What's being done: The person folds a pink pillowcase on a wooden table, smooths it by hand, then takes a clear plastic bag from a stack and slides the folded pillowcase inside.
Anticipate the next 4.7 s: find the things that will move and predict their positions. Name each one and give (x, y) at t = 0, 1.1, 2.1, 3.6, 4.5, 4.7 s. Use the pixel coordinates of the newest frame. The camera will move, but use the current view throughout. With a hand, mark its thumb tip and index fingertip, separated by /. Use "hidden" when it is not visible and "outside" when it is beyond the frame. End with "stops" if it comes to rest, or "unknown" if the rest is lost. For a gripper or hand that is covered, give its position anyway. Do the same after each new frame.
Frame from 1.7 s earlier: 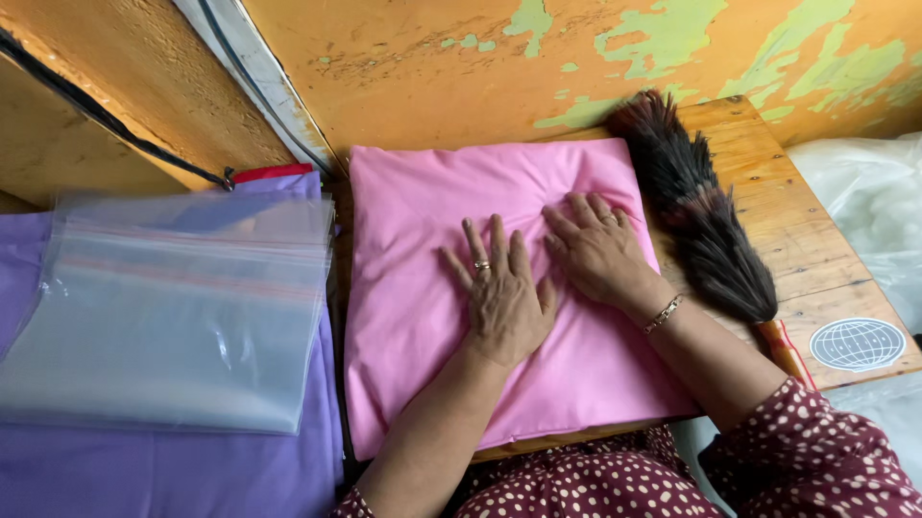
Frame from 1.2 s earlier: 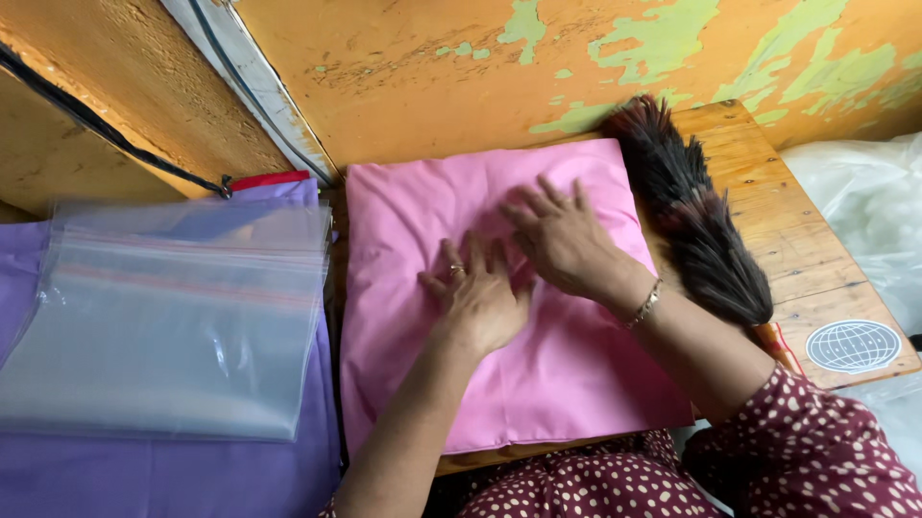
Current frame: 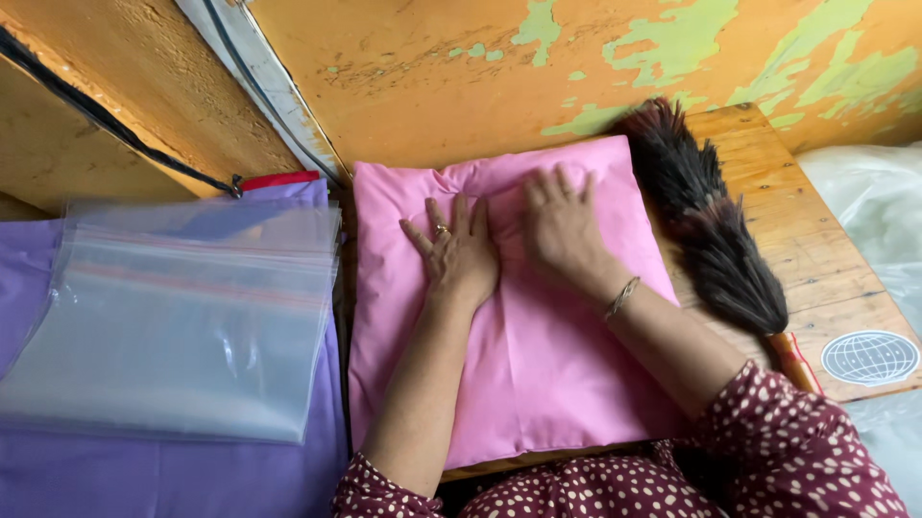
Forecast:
pink pillow in pillowcase: (507, 305) (518, 311) (508, 305) (529, 273) (551, 274) (553, 265)
left hand: (478, 243)/(477, 200) (496, 248)/(496, 210) (509, 244)/(486, 213) (567, 323)/(552, 270) (534, 271)/(517, 263) (536, 277)/(515, 262)
right hand: (536, 210)/(524, 182) (517, 244)/(503, 218) (536, 290)/(532, 253) (585, 345)/(574, 252) (525, 391)/(512, 344) (521, 349)/(516, 340)

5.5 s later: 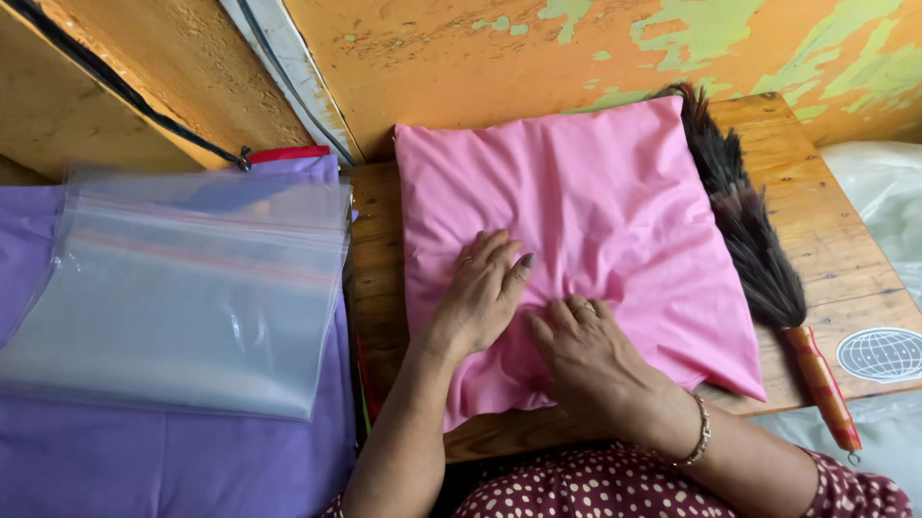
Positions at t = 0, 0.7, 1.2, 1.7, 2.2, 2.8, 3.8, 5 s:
pink pillow in pillowcase: (569, 259) (570, 244) (569, 248) (571, 254) (573, 251) (572, 247) (575, 236) (579, 247)
left hand: (538, 259)/(521, 245) (518, 344)/(535, 325) (529, 309)/(521, 298) (522, 302)/(533, 286) (519, 289)/(521, 276) (540, 353)/(530, 346) (577, 346)/(566, 307) (535, 297)/(548, 288)
right hand: (542, 384)/(528, 320) (572, 327)/(547, 306) (574, 317)/(572, 298) (524, 349)/(535, 347) (538, 311)/(548, 332) (565, 305)/(584, 229) (593, 332)/(615, 329) (531, 369)/(531, 362)

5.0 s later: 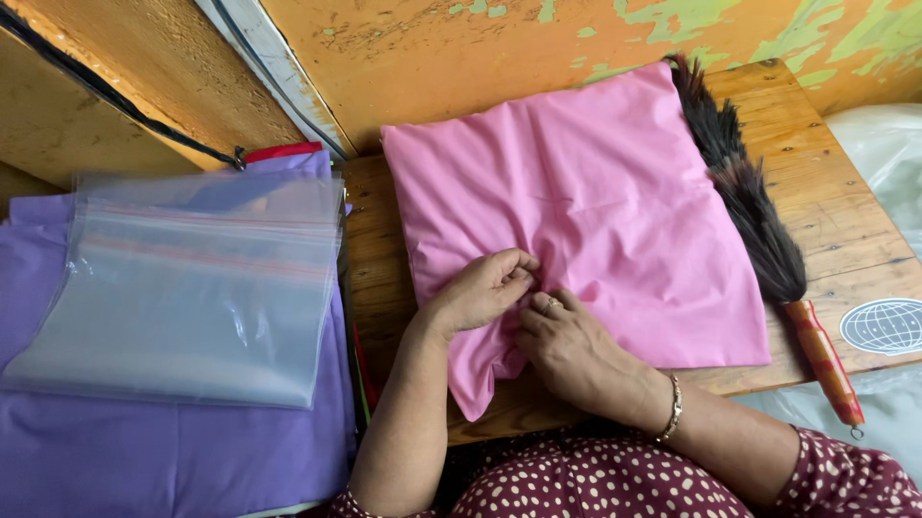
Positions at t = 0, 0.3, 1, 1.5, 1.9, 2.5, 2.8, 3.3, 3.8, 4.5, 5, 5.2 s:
left hand: (526, 283)/(541, 273) (529, 281)/(541, 265) (536, 270)/(543, 255) (542, 287)/(517, 232) (533, 257)/(511, 218) (517, 203)/(507, 174) (514, 213)/(498, 175) (518, 210)/(500, 173) (519, 213)/(499, 171) (518, 209)/(499, 171) (498, 218)/(463, 176) (547, 250)/(507, 202)
right hand: (524, 354)/(523, 347) (523, 362)/(511, 365) (504, 400)/(494, 380) (576, 265)/(581, 207) (570, 225)/(561, 202) (565, 199)/(559, 166) (571, 163)/(580, 135) (570, 191)/(581, 150) (559, 231)/(570, 182) (574, 155)/(598, 122) (606, 220)/(664, 179) (589, 262)/(591, 213)

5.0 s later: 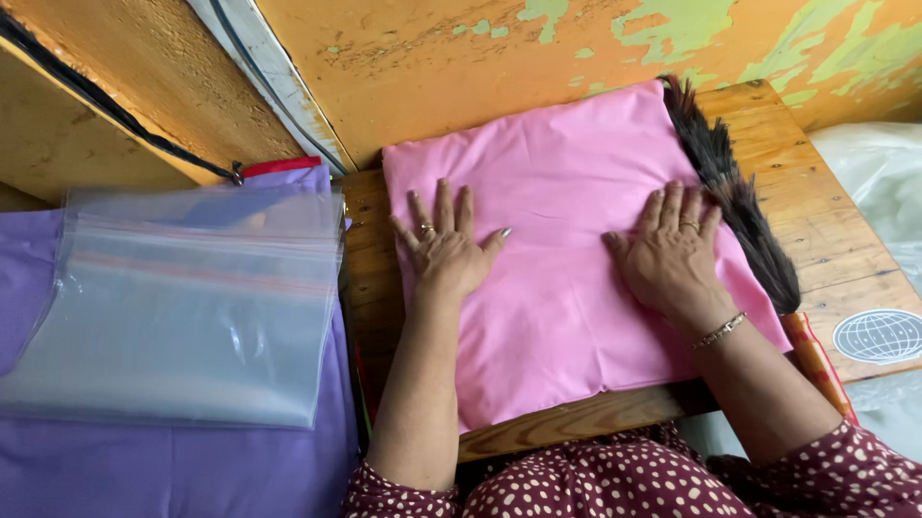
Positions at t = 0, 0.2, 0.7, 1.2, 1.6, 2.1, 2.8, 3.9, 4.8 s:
feather duster: (749, 227) (749, 227) (726, 215) (538, 299) (709, 203) (642, 232) (604, 329) (713, 209) (626, 233)
left hand: (499, 232)/(463, 191) (549, 265)/(508, 217) (556, 293)/(530, 237) (569, 298)/(527, 252) (567, 300)/(530, 242) (569, 306)/(533, 243) (462, 257)/(433, 188) (529, 265)/(502, 218) (532, 268)/(504, 224)
right hand: (605, 234)/(660, 194) (590, 276)/(590, 227) (733, 227)/(730, 228) (559, 312)/(532, 275) (729, 227)/(725, 196) (673, 241)/(651, 222) (613, 338)/(602, 343) (744, 221)/(727, 207) (663, 260)/(654, 226)

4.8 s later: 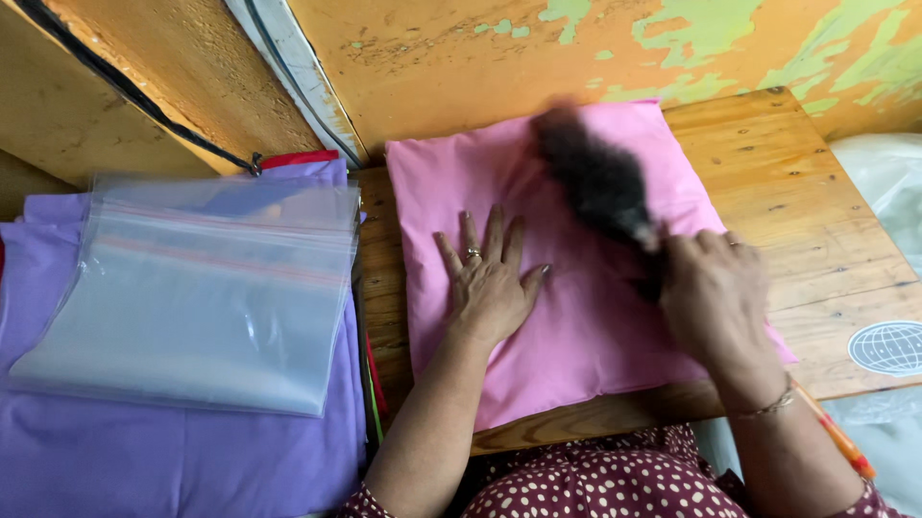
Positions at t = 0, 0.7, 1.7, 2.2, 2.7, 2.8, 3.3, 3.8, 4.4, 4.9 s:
pink pillow in pillowcase: (565, 259) (565, 259) (565, 259) (574, 261) (570, 266) (571, 262) (573, 279) (574, 310) (575, 305) (576, 301)
feather duster: (641, 237) (631, 249) (783, 232) stops
left hand: (544, 269)/(518, 225) (546, 268)/(519, 218) (545, 273)/(539, 222) (539, 281)/(519, 248) (545, 280)/(514, 239) (539, 286)/(511, 241) (444, 281)/(453, 229) (534, 222)/(510, 177) (527, 208)/(526, 193) (527, 229)/(523, 225)
right hand: (677, 267)/(670, 232) (653, 269)/(646, 228) (540, 321)/(546, 262) (507, 264)/(509, 204) (563, 226)/(566, 172) (548, 261)/(544, 215) (677, 251)/(668, 208) (562, 232)/(562, 182) (543, 208)/(542, 197) (540, 219)/(526, 211)

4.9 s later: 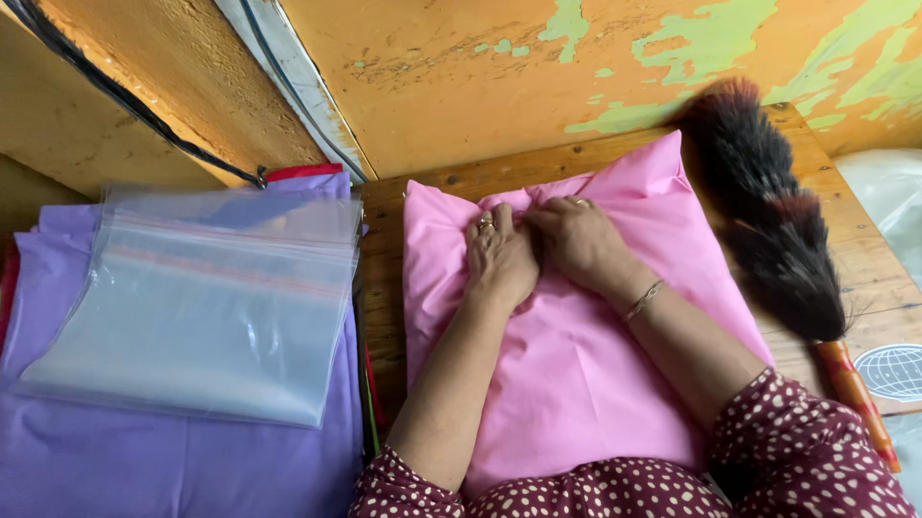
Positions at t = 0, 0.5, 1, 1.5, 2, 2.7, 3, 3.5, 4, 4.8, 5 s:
pink pillow in pillowcase: (573, 314) (571, 316) (570, 315) (566, 315) (569, 323) (567, 319) (559, 289) stops
left hand: (526, 241)/(522, 236) (541, 241)/(538, 213) (542, 253)/(521, 207) (516, 233)/(492, 196) (509, 250)/(479, 209) (450, 244)/(446, 224) (471, 219)/(446, 173) (530, 262)/(515, 216) (542, 270)/(512, 227) (570, 288)/(550, 238) (577, 287)/(547, 238)
right hand: (538, 231)/(525, 222) (570, 210)/(567, 200) (562, 213)/(562, 185) (573, 226)/(588, 182) (588, 237)/(617, 191) (645, 211)/(650, 193) (605, 197)/(639, 138) (534, 311)/(545, 245) (592, 266)/(622, 208) (521, 270)/(523, 222) (605, 199)/(647, 169)

